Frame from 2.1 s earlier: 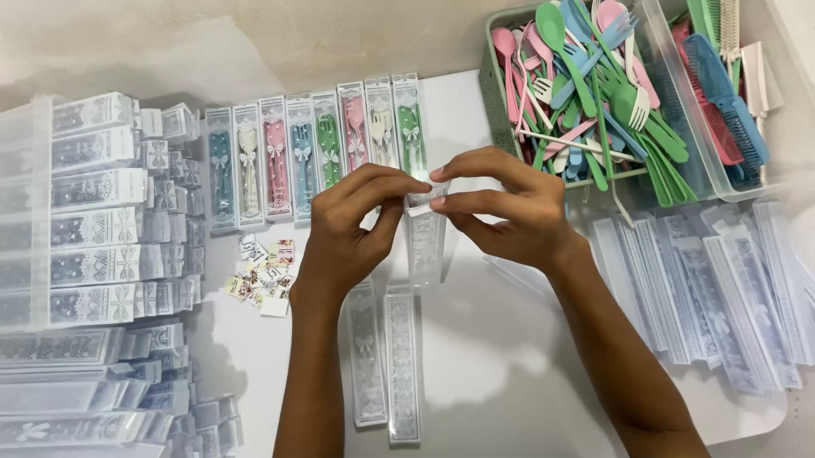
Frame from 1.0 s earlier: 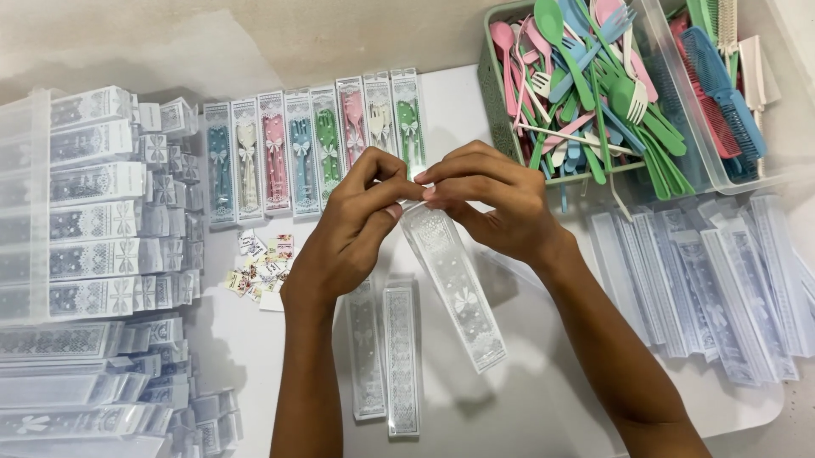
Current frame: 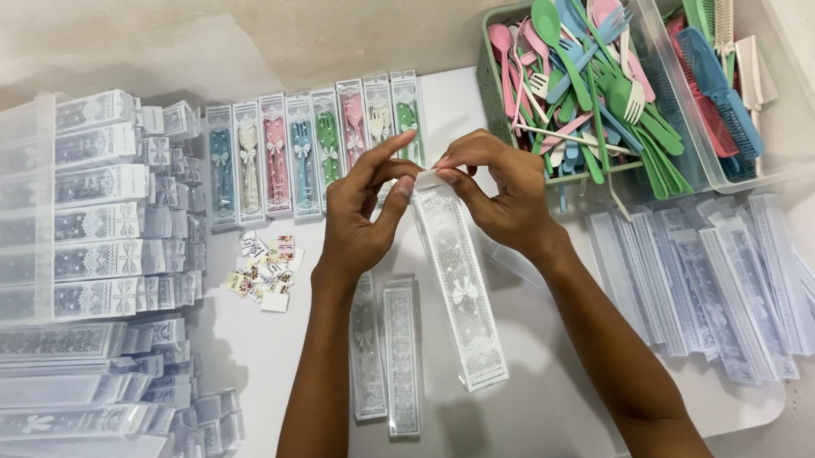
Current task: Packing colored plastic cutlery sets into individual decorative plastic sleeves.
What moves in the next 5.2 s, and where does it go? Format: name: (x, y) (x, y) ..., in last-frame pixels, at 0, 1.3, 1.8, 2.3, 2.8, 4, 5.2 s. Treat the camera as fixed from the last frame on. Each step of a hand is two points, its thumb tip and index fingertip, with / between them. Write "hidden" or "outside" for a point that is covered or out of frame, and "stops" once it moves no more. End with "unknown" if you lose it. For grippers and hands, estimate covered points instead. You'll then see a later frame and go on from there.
clear decorative plastic sleeve: (460, 280) (401, 230) (360, 229) (405, 228) (355, 251) (362, 248) (362, 247)
white plastic fork: (633, 92) hidden hidden (685, 11) (679, 7) hidden (612, 44)
left hand: (411, 182)/(408, 142) (351, 159)/(343, 173) (308, 158)/(304, 171) (363, 153)/(358, 162) (315, 177)/(314, 190) (327, 174)/(325, 183) (330, 171)/(327, 180)
right hand: (440, 175)/(446, 164) (566, 78)/(568, 67) (616, 100)/(648, 72) (722, 21)/(716, 2) outside outside outside

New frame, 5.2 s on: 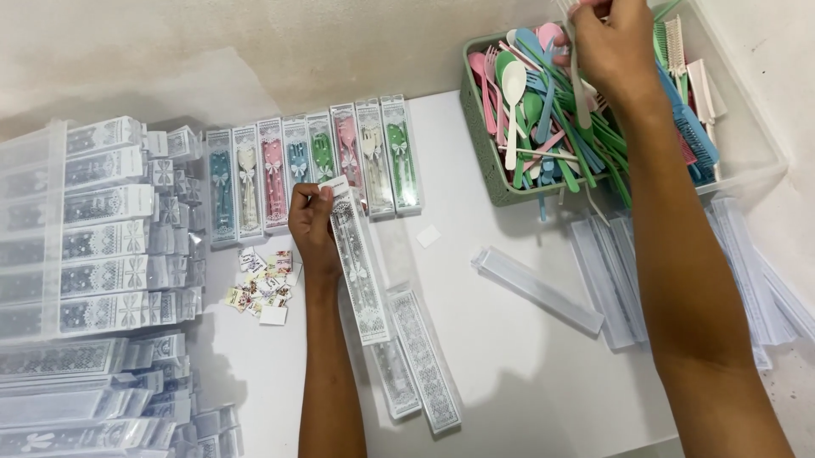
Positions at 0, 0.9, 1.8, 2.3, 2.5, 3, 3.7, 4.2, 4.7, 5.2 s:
clear decorative plastic sleeve: (358, 262) (362, 264) (409, 215) (424, 216) (424, 219) (426, 225) (420, 228) (415, 236) (406, 222) (405, 219)
white plastic fork: (577, 74) (513, 114) (515, 89) (486, 132) (466, 140) (429, 168) (420, 185) hidden hidden hidden
white plastic spoon: (512, 109) (510, 119) (517, 83) (488, 129) (468, 137) (431, 165) (419, 185) hidden hidden hidden
left hand: (326, 191)/(324, 199) (330, 194)/(327, 201) (407, 182)/(389, 176) (430, 201)/(415, 189) (433, 202)/(418, 189) (431, 208)/(413, 195) (422, 201)/(405, 193) (418, 200)/(409, 186) (402, 189)/(385, 184) (389, 184)/(374, 181)
right hand: (579, 6)/(579, 9) (518, 83)/(531, 80) (554, 68)/(567, 68) (530, 113)/(544, 104) (506, 120)/(522, 108) (444, 157)/(455, 138) (425, 185)/(417, 167) (410, 193)/(403, 180) (502, 77)/(501, 69) (478, 90)/(468, 71)

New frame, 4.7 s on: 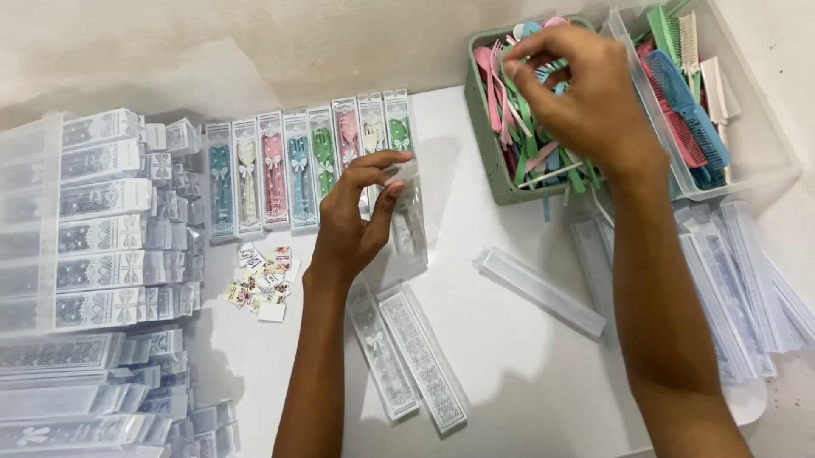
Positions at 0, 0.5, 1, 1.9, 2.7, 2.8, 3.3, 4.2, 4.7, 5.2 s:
clear decorative plastic sleeve: (407, 219) (407, 215) (407, 239) (399, 229) (400, 245) (400, 245) (388, 221) (389, 224) (384, 217) (384, 217)
white plastic chopsticks: hidden hidden hidden hidden hidden hidden hidden hidden (544, 7) (540, 34)
left hand: (404, 185)/(387, 179) (391, 179)/(377, 175) (409, 196)/(394, 186) (399, 187)/(382, 181) (407, 192)/(395, 185) (407, 191)/(395, 184) (375, 175)/(363, 173) (382, 175)/(371, 173) (370, 171)/(360, 171) (371, 171)/(359, 170)
right hand: (510, 70)/(509, 62) (485, 84)/(475, 63) (411, 206)/(401, 182) (410, 198)/(408, 178) (434, 204)/(406, 186) (438, 206)/(407, 188) (540, 41)/(523, 37) (526, 51)/(527, 26) outside unknown

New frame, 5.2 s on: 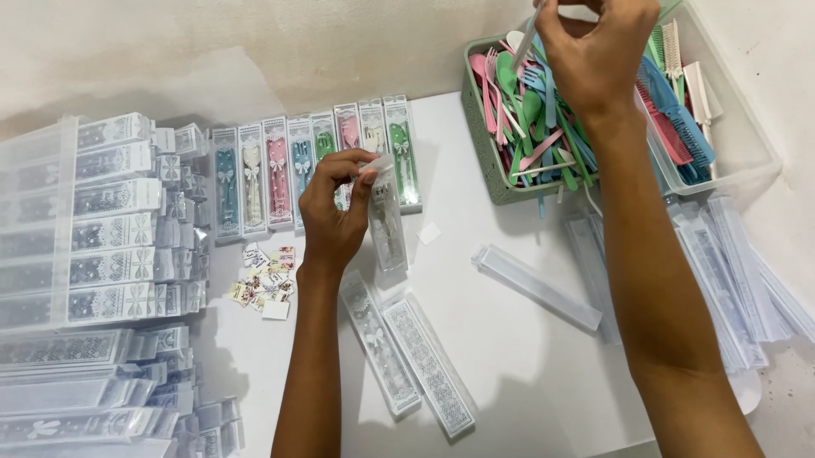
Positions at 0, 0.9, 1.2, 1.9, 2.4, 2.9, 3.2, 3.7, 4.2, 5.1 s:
clear decorative plastic sleeve: (385, 216) (421, 218) (425, 211) (415, 216) (416, 206) (413, 214) (422, 227) (430, 257) (431, 246) (430, 254)
white plastic chopsticks: (533, 43) (523, 116) (464, 133) hidden hidden hidden hidden hidden hidden hidden
left hand: (372, 172)/(360, 172) (432, 207)/(411, 198) (429, 206)/(409, 199) (415, 202)/(396, 195) (414, 194)/(397, 185) (400, 187)/(383, 168) (407, 184)/(399, 161) (411, 207)/(400, 195) (413, 203)/(402, 185) (417, 203)/(417, 189)

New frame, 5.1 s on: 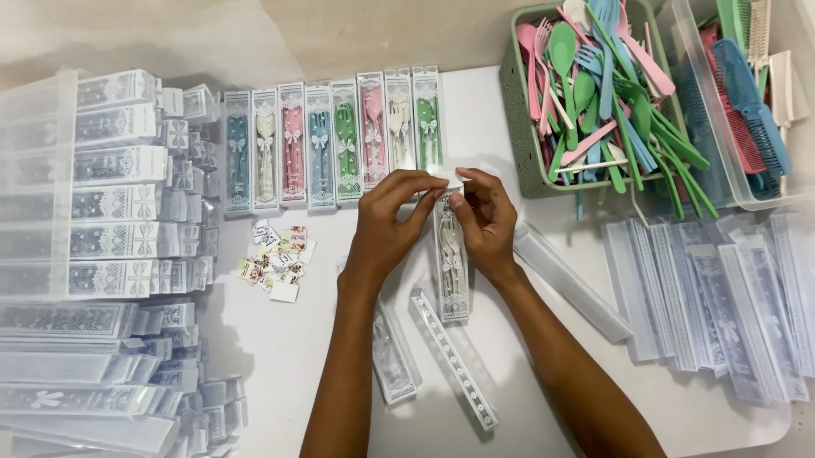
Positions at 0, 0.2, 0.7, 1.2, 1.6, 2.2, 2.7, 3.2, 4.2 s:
clear decorative plastic sleeve: (451, 252) (453, 256) (452, 257) (412, 210) (447, 158) (459, 124) stops
clear decorative plastic sleeve: (455, 358) (455, 358) (455, 358) (455, 358) (455, 358) (455, 358) (455, 358) (474, 314) (461, 275)
left hand: (441, 193)/(443, 177) (446, 202)/(448, 178) (434, 190)/(433, 176) (363, 151)/(361, 137) (345, 149)/(348, 130) (302, 184)/(263, 162) (309, 185)/(293, 158) (401, 182)/(405, 168) (465, 191)/(454, 185)
right hand: (454, 198)/(462, 172) (455, 198)/(458, 173) (446, 197)/(454, 173) (432, 254)/(432, 213) (445, 210)/(459, 181) (431, 177)/(460, 139) (437, 180)/(459, 135) (441, 267)/(445, 241) (476, 201)/(472, 171)

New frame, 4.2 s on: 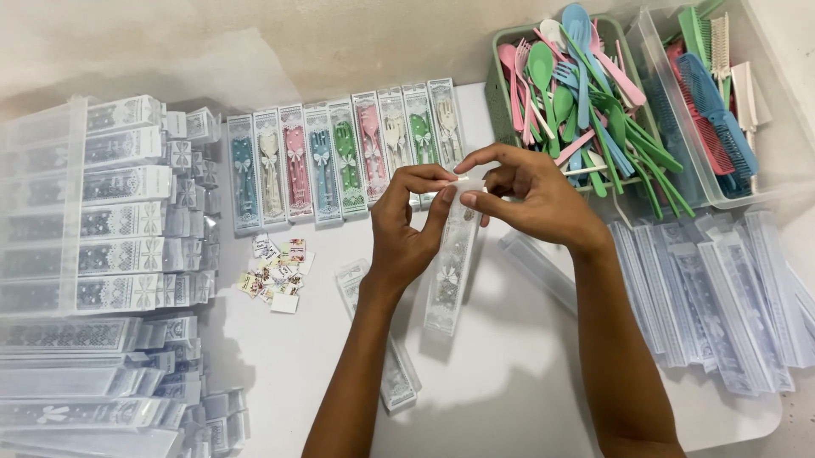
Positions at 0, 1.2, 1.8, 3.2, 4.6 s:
clear decorative plastic sleeve: (452, 261) (442, 266) (440, 267) (432, 262) (424, 269)
left hand: (454, 193)/(443, 188) (449, 197)/(440, 196) (440, 194)/(433, 192) (406, 176)/(400, 189) (402, 175)/(399, 188)
right hand: (465, 202)/(459, 174) (470, 191)/(467, 171) (465, 202)/(459, 172) (457, 166)/(453, 155) (584, 52)/(598, 31)

